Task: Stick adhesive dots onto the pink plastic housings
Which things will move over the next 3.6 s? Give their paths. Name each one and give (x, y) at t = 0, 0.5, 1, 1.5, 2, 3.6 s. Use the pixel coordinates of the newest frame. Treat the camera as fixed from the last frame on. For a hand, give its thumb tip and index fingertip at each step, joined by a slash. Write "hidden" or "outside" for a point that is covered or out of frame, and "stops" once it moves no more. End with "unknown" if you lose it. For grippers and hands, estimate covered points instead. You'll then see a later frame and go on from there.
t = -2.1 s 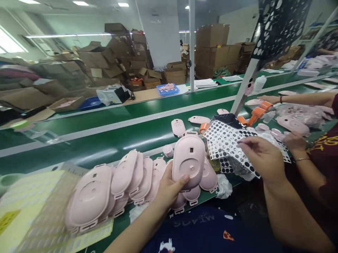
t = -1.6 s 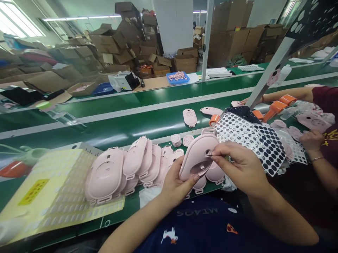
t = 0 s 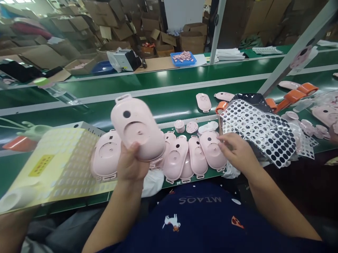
pink plastic housing: (137, 129) (159, 144) (163, 144) (176, 148) (177, 144) hidden
small pink round disc: hidden hidden (194, 119) (176, 150) (176, 146) hidden
black adhesive dot: (127, 114) (153, 130) (160, 130) (176, 133) (177, 131) hidden
left hand: (140, 140)/(136, 128) (155, 149)/(153, 136) (158, 151)/(158, 138) (169, 154)/(171, 139) (172, 151)/(174, 139) unknown
right hand: (220, 143)/(215, 140) (190, 131)/(190, 128) (195, 117)/(192, 117) (187, 147)/(180, 150) (184, 156)/(176, 150) (216, 159)/(210, 160)

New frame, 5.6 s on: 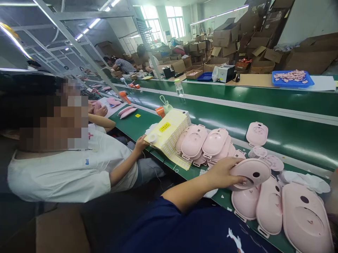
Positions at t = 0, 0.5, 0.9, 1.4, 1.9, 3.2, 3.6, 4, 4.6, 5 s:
pink plastic housing: (250, 173) (253, 171) (256, 175) (262, 177) (250, 169) (240, 174) (244, 176) (243, 175) stops
black adhesive dot: hidden hidden hidden (275, 187) (288, 193) hidden hidden hidden hidden hidden
left hand: (249, 183)/(249, 163) (252, 182)/(249, 160) (257, 175)/(246, 154) (264, 191)/(252, 165) (250, 172)/(238, 153) (244, 176)/(237, 159) (249, 178)/(241, 160) (250, 179)/(240, 159) (249, 176)/(239, 157) (247, 173)/(239, 155)

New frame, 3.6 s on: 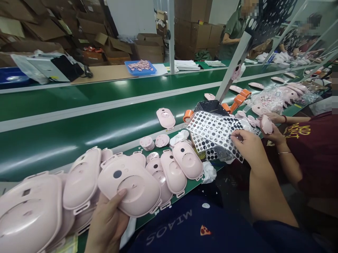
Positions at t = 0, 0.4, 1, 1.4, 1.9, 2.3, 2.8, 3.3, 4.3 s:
pink plastic housing: (129, 184) (129, 184) (130, 182) (128, 181) (117, 191) (128, 194) (116, 191) (123, 187) (139, 180)
small pink round disc: hidden hidden hidden hidden hidden hidden (157, 141) (139, 177) (148, 179)
left hand: (132, 183)/(120, 170) (133, 182)/(121, 168) (132, 180)/(120, 166) (129, 180)/(119, 165) (95, 200)/(105, 177) (121, 196)/(122, 172) (118, 192)/(114, 171) (129, 188)/(125, 166) (146, 180)/(135, 161)
right hand: (232, 137)/(230, 138) (232, 136)/(229, 135) (225, 138)/(224, 140) (233, 139)/(231, 137) (177, 165)/(175, 166) (160, 145)/(160, 144) (153, 147)/(158, 149) (143, 182)/(141, 173) (157, 204)/(148, 186)

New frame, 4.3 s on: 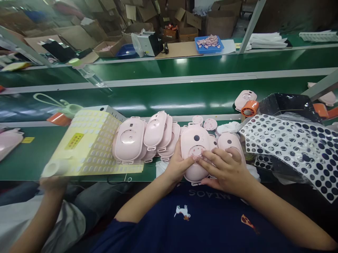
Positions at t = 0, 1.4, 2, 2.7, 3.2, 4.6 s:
pink plastic housing: (196, 152) (174, 103) (208, 102) stops
pink plastic housing: (213, 158) (213, 158) (213, 158) (200, 152) (189, 147) (200, 156)
small pink round disc: hidden hidden hidden hidden (211, 124) (203, 156)
left hand: (199, 155)/(189, 134) (192, 91)/(186, 92) (210, 155)/(205, 148) (200, 151)/(194, 140) (183, 142)/(186, 136) (203, 153)/(197, 137)
right hand: (200, 178)/(197, 160) (265, 191)/(262, 194) (236, 175)/(232, 175) (211, 127)/(205, 127) (214, 125)/(210, 124) (205, 160)/(204, 157)

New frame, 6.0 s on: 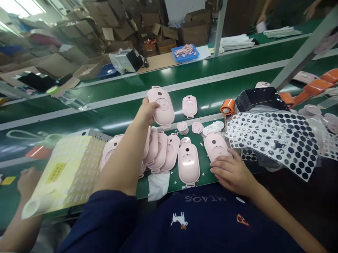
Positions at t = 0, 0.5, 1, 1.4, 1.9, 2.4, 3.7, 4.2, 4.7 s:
pink plastic housing: (161, 106) (175, 110) stops
pink plastic housing: (217, 149) (225, 154) (219, 151) (204, 150) (190, 158) (189, 159) (190, 159) (195, 175) (195, 175)
pink plastic housing: (110, 149) (110, 149) (110, 149) (110, 149) (110, 149) (110, 149) (110, 149) (110, 149) (119, 155)
black adhesive dot: hidden hidden hidden hidden hidden (282, 147) (220, 160) (208, 163) (204, 164)
left hand: (165, 102)/(157, 96) (193, 92)/(192, 96) (215, 165)/(208, 147) (201, 160)/(202, 151) (189, 165)/(187, 156) (187, 166)/(186, 156) (196, 161)/(194, 148) (182, 155)/(184, 145) (117, 148)/(112, 149)
right hand: (218, 173)/(212, 173) (236, 178)/(229, 177) (221, 163)/(222, 150) (215, 164)/(211, 151) (279, 147)/(274, 146) (281, 150)/(285, 152) (220, 162)/(221, 164) (207, 163)/(208, 163) unknown

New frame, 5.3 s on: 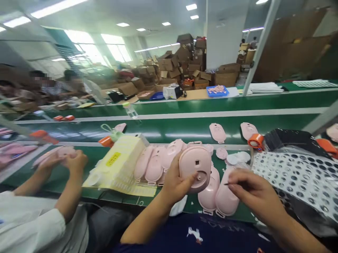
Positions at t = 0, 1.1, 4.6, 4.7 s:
pink plastic housing: (195, 168) (210, 172) (223, 191) (223, 191)
pink plastic housing: (172, 153) (172, 153) (195, 166) (201, 168)
black adhesive dot: (227, 184) (215, 176) (223, 176) (223, 176)
black adhesive dot: hidden hidden (319, 186) (304, 189)
left hand: (194, 171)/(184, 151) (211, 181)/(203, 159) (200, 172)/(193, 157) (203, 174)/(195, 159)
right hand: (229, 184)/(229, 186) (218, 173)/(228, 170) (311, 188)/(321, 194) (300, 187)/(310, 193)

